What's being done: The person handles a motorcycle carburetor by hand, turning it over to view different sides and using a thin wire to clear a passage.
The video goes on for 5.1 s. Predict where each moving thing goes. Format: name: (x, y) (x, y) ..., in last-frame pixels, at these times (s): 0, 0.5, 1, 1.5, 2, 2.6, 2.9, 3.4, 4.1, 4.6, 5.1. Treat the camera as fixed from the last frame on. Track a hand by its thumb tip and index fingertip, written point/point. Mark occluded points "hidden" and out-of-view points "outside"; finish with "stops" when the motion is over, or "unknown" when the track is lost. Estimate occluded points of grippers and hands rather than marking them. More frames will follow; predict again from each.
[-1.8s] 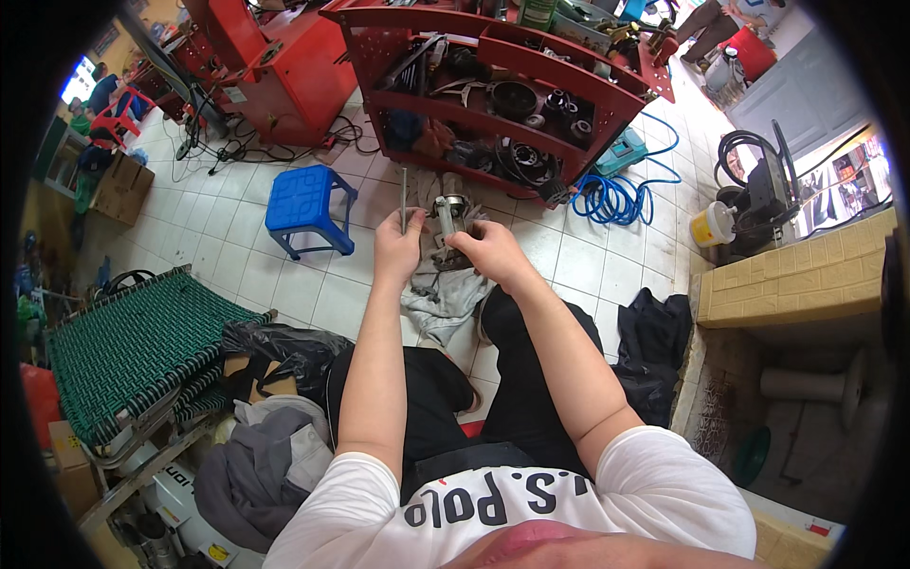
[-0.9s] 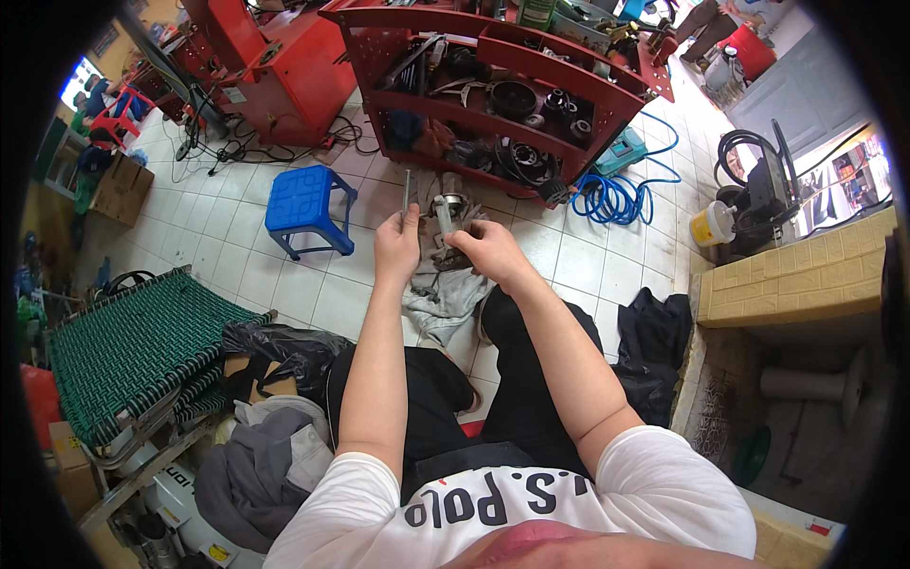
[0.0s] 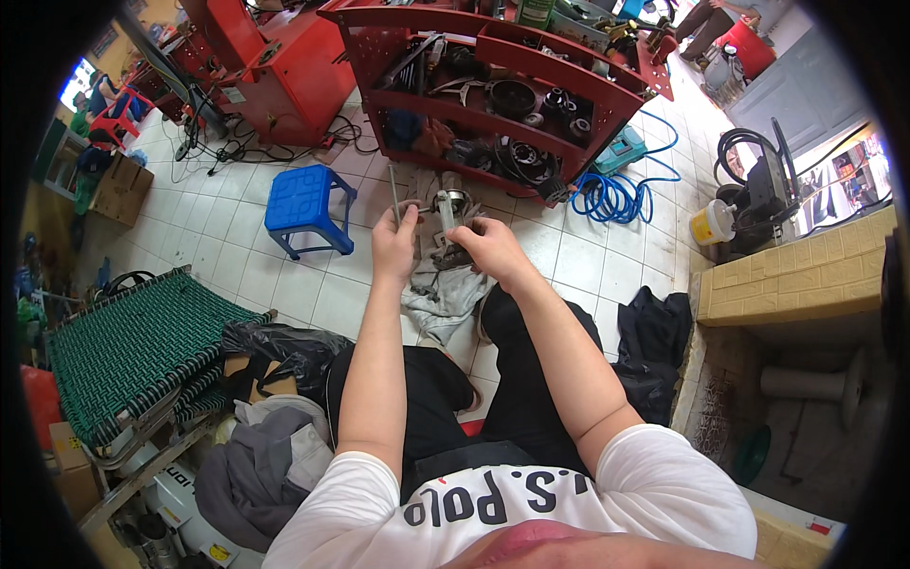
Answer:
thin metal rod tool: (395, 198) (399, 198) (392, 199) (397, 199) (400, 198) (389, 200) (393, 199) (389, 200) (386, 205) (387, 201) (376, 208)
left hand: (410, 205)/(419, 214) (408, 204)/(415, 217) (415, 207)/(417, 209) (404, 203)/(414, 221) (417, 209)/(419, 216) (409, 204)/(419, 209) (412, 205)/(418, 216) (409, 203)/(417, 211) (403, 202)/(411, 219) (404, 205)/(408, 212) (399, 204)/(399, 221)
right hand: (450, 232)/(457, 244) (448, 235)/(456, 244) (450, 231)/(457, 241) (447, 236)/(456, 244) (447, 234)/(455, 244) (446, 232)/(453, 244) (445, 234)/(452, 245) (447, 232)/(454, 245) (437, 239)/(447, 249) stops

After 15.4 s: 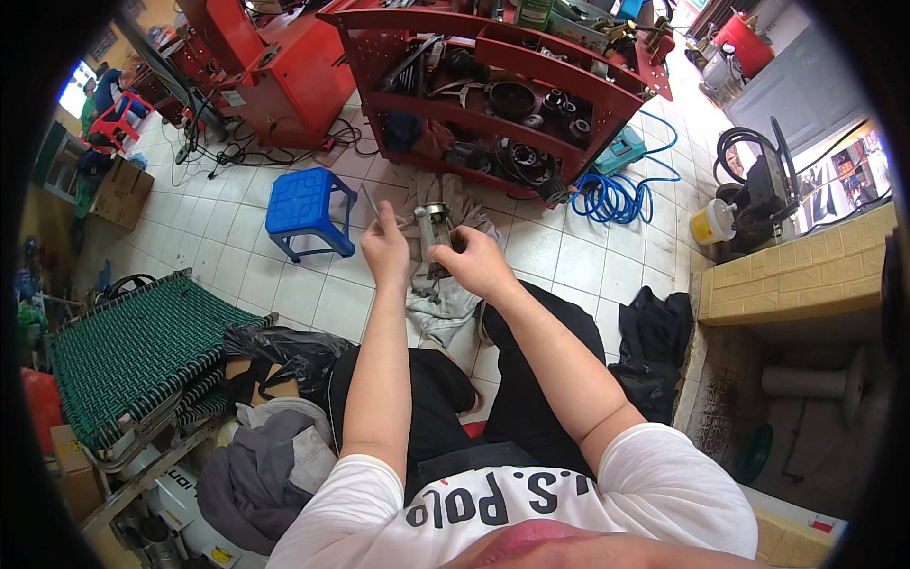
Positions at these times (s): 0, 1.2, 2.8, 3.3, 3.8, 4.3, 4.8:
metal carburetor assembly: (434, 236) (444, 226) (436, 237) (435, 239) (445, 226) stops
left hand: (384, 204)/(402, 224) (404, 205)/(409, 206) (391, 200)/(402, 224) (379, 202)/(401, 227) (410, 208)/(413, 213) (383, 211)/(385, 206) (374, 212)/(386, 207)
right hand: (436, 250)/(451, 249) (442, 237)/(455, 248) (437, 247)/(450, 254) (433, 259)/(451, 249) (443, 238)/(456, 246) stops

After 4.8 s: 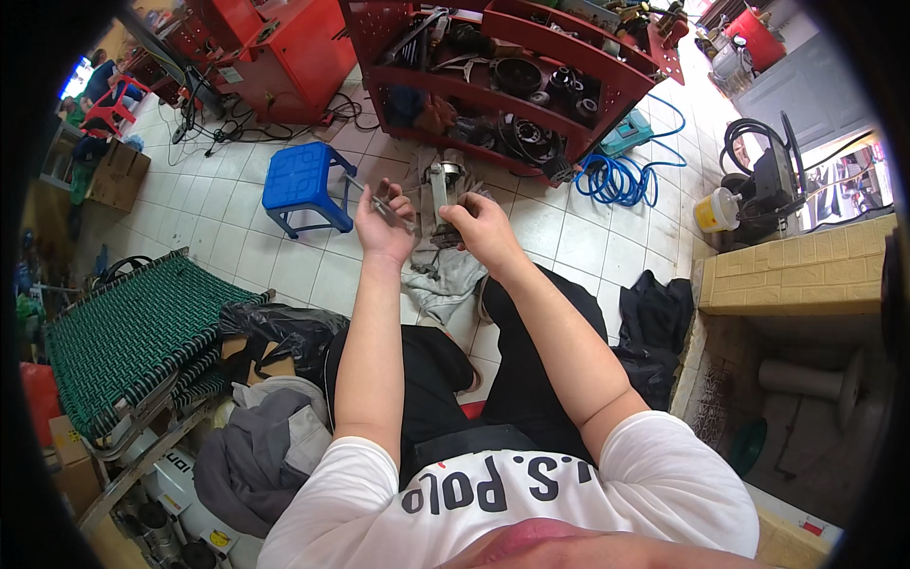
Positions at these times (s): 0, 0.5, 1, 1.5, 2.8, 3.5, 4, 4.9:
thin metal rod tool: (374, 199) (389, 191) (395, 200) (394, 194) (398, 198) (396, 199) hidden hidden
left hand: (370, 186)/(383, 180) (392, 184)/(398, 179) (402, 188)/(405, 198) (404, 185)/(405, 199) (412, 194)/(416, 201) (409, 193)/(423, 195) (429, 205)/(436, 206) (439, 214)/(443, 208)

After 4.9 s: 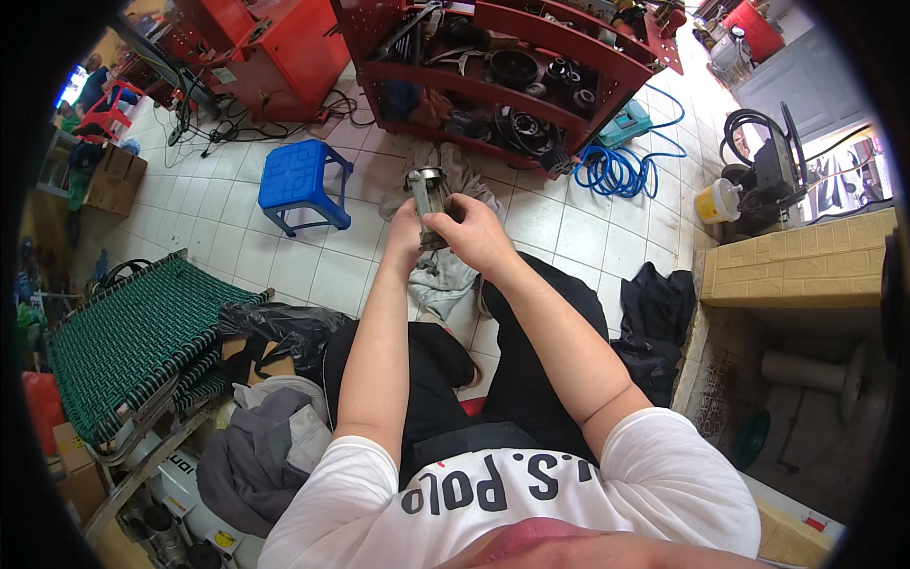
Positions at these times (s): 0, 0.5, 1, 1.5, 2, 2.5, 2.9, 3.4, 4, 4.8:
metal carburetor assembly: (427, 203) (429, 204) (427, 206) (427, 206) (423, 204) (431, 205) (447, 206) stops
left hand: (435, 209)/(439, 203) (436, 208)/(440, 201) (432, 201)/(439, 201) (431, 204)/(439, 198) (400, 192)/(418, 194) (404, 185)/(427, 188) (414, 179)/(416, 191) stops

